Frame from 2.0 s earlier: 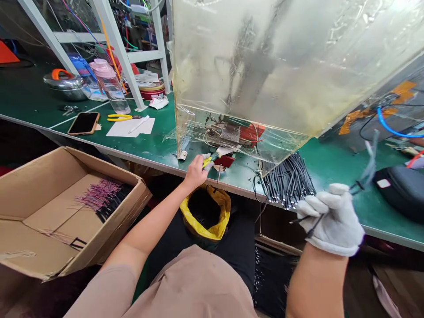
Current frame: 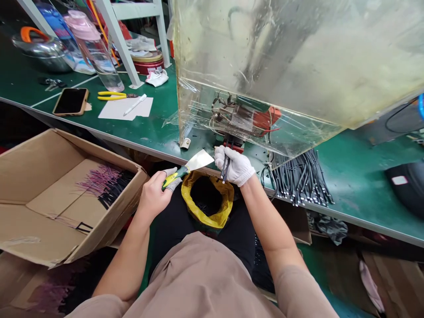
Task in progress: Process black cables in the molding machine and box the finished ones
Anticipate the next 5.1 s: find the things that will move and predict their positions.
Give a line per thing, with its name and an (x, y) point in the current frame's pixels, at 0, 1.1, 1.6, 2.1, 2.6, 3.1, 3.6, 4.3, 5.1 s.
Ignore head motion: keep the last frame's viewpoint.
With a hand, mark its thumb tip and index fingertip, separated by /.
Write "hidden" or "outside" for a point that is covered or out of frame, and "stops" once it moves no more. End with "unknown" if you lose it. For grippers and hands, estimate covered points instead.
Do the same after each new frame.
scraper with yellow-green handle: (185, 170) (193, 153) stops
bunch of black cables: (226, 166) (220, 158) (215, 167) (221, 163) (226, 163) (221, 176) (184, 180) (185, 178) (198, 193)
pair of black cables: hidden hidden hidden hidden (334, 177) (333, 181) (231, 180) (229, 166) (228, 161)
left hand: (173, 180)/(176, 172) (238, 176)/(238, 182) (221, 193)/(221, 197) (215, 168)/(214, 163) (228, 173)/(230, 175) (219, 194)/(218, 211) (176, 214)/(184, 230) (180, 206)/(186, 224) (194, 217)/(195, 235)
right hand: (224, 149)/(221, 146) (359, 169)/(358, 165) (278, 165)/(283, 166) unknown

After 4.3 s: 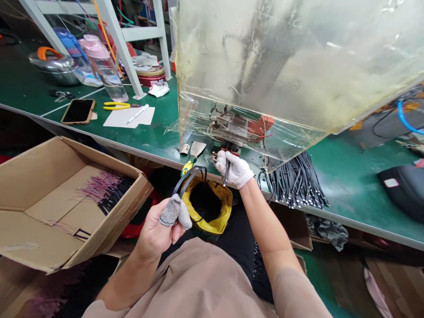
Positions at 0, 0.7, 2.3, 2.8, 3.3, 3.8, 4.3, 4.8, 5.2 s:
bunch of black cables: (185, 179) (197, 195) (207, 215) (210, 217) (191, 204) (194, 168) (217, 159) (212, 162) (109, 193)
pair of black cables: (227, 170) (226, 165) (226, 165) (226, 165) (226, 165) (226, 165) (225, 161) (222, 160) (173, 179)
left hand: (180, 204)/(186, 222) (193, 217)/(194, 236) (204, 230)/(200, 243) (209, 236)/(204, 246) (185, 236)/(195, 237) (215, 190)/(212, 180) (235, 170)/(229, 171) (219, 181)/(222, 198) (163, 232)/(167, 239)
right hand: (223, 152)/(222, 151) (219, 176)/(206, 189) (212, 199)/(209, 201) (222, 188)/(219, 195) (226, 189)/(228, 195) (276, 172)/(278, 175) (274, 175)/(277, 179) unknown

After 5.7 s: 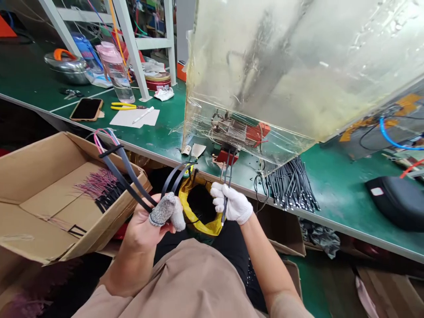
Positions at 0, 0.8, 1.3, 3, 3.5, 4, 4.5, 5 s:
bunch of black cables: (127, 179) (134, 179) (133, 176) (180, 196) (199, 180) (204, 159) (222, 162) (123, 176)
pair of black cables: (175, 177) (174, 173) (175, 172) (191, 190) hidden hidden hidden hidden
pair of black cables: (227, 187) (227, 173) (228, 172) (228, 166) (228, 166) (228, 166) (229, 163) (185, 174)
pair of black cables: hidden hidden hidden hidden hidden (303, 175) (301, 189) (240, 181)
left hand: (169, 204)/(171, 220) (173, 201)/(173, 218) (175, 202)/(176, 218) (191, 219)/(197, 216) (216, 204)/(215, 202) (224, 167)/(219, 165) (234, 172)/(228, 185) (172, 219)/(177, 230)
right hand: (222, 186)/(220, 189) (228, 157)/(222, 151) (228, 157)/(224, 151) (227, 195)/(228, 199) (280, 181)/(284, 183) (306, 167)/(307, 168) (308, 172)/(307, 172) (235, 194)/(228, 193)

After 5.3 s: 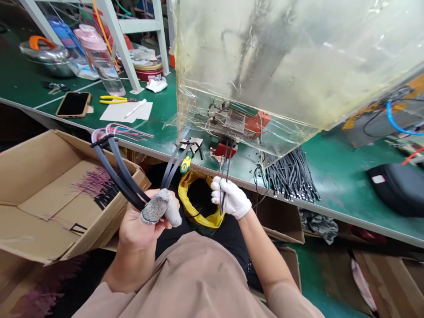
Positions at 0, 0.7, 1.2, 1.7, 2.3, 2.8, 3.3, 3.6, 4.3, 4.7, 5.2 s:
bunch of black cables: (121, 175) (118, 176) (117, 178) (188, 202) (194, 215) (165, 191) (180, 175) (180, 170) (220, 155) (129, 173) (133, 172)
pair of black cables: (172, 168) (170, 168) (170, 172) (205, 197) (211, 211) (174, 174) hidden hidden hidden hidden hidden
pair of black cables: (224, 178) (226, 166) (228, 165) (223, 160) (223, 160) (223, 160) (223, 160) (223, 160) (227, 156) (183, 166) (178, 164)
pair of black cables: hidden hidden hidden hidden hidden hidden hidden hidden (304, 171) (272, 148) (225, 171)
left hand: (163, 201)/(171, 210) (161, 203)/(166, 214) (160, 202)/(161, 216) (200, 221)/(193, 239) (203, 235)/(191, 254) (186, 208)/(188, 198) (202, 198)/(202, 193) (207, 189)/(207, 186) (235, 164)/(228, 176) (169, 206)/(169, 212) (177, 195)/(173, 211)
right hand: (220, 182)/(217, 182) (225, 151)/(219, 146) (225, 149)/(222, 147) (215, 178)/(202, 186) (227, 178)/(224, 183) (224, 193)/(226, 196) (293, 168)/(291, 169) (275, 171)/(279, 174) (303, 167)/(307, 164) (247, 184)/(242, 180) (221, 164)/(223, 165)

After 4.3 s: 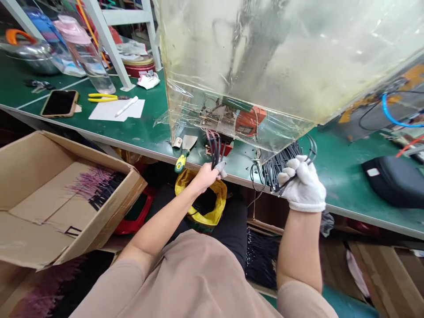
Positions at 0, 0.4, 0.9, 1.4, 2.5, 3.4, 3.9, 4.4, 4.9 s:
bunch of black cables: (215, 154) (113, 176) (117, 176) (122, 176) (155, 187) (173, 221) (157, 185) (175, 169) (211, 152)
pair of black cables: (222, 155) (173, 167) (166, 165) (167, 172) (187, 184) (196, 217) hidden hidden hidden
pair of black cables: (299, 168) (266, 145) (220, 170) (220, 165) (218, 159) stops
left hand: (229, 162)/(224, 175) (157, 210)/(160, 215) (164, 199)/(164, 214) (163, 197)/(163, 217) (182, 208)/(181, 224) (188, 240)/(183, 259) (182, 200)/(188, 198) (204, 187)/(203, 186) (228, 167)/(221, 168)
right hand: (298, 164)/(302, 160) (241, 183)/(237, 178) (216, 163)/(218, 164) (218, 149)/(217, 146) (209, 171)/(195, 187) unknown

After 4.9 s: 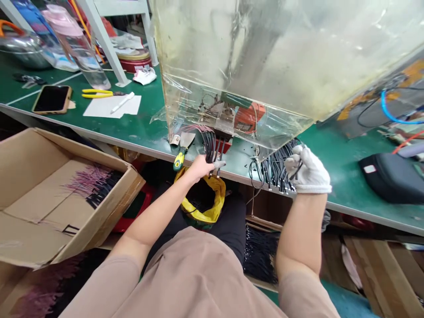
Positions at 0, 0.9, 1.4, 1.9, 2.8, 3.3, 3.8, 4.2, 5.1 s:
bunch of black cables: (209, 148) (102, 174) (114, 176) (118, 175) (166, 193) (192, 207) (167, 219) (173, 156) (201, 166)
pair of black cables: (219, 156) (158, 172) (161, 174) (163, 168) (193, 189) (204, 204) (190, 216) hidden hidden
pair of black cables: (295, 168) (218, 175) (220, 164) (220, 160) (217, 155) (217, 155) (217, 155) (217, 155) (218, 159)
left hand: (227, 163)/(219, 164) (153, 194)/(162, 208) (160, 199)/(164, 214) (161, 197)/(164, 214) (188, 210)/(187, 229) (201, 222)/(194, 239) (185, 238)/(180, 260) (204, 170)/(199, 171) (218, 182)/(212, 194)
right hand: (301, 148)/(302, 147) (214, 187)/(211, 186) (218, 148)/(216, 147) (220, 145)/(216, 141) (208, 173)/(194, 187) (217, 178)/(212, 181) unknown

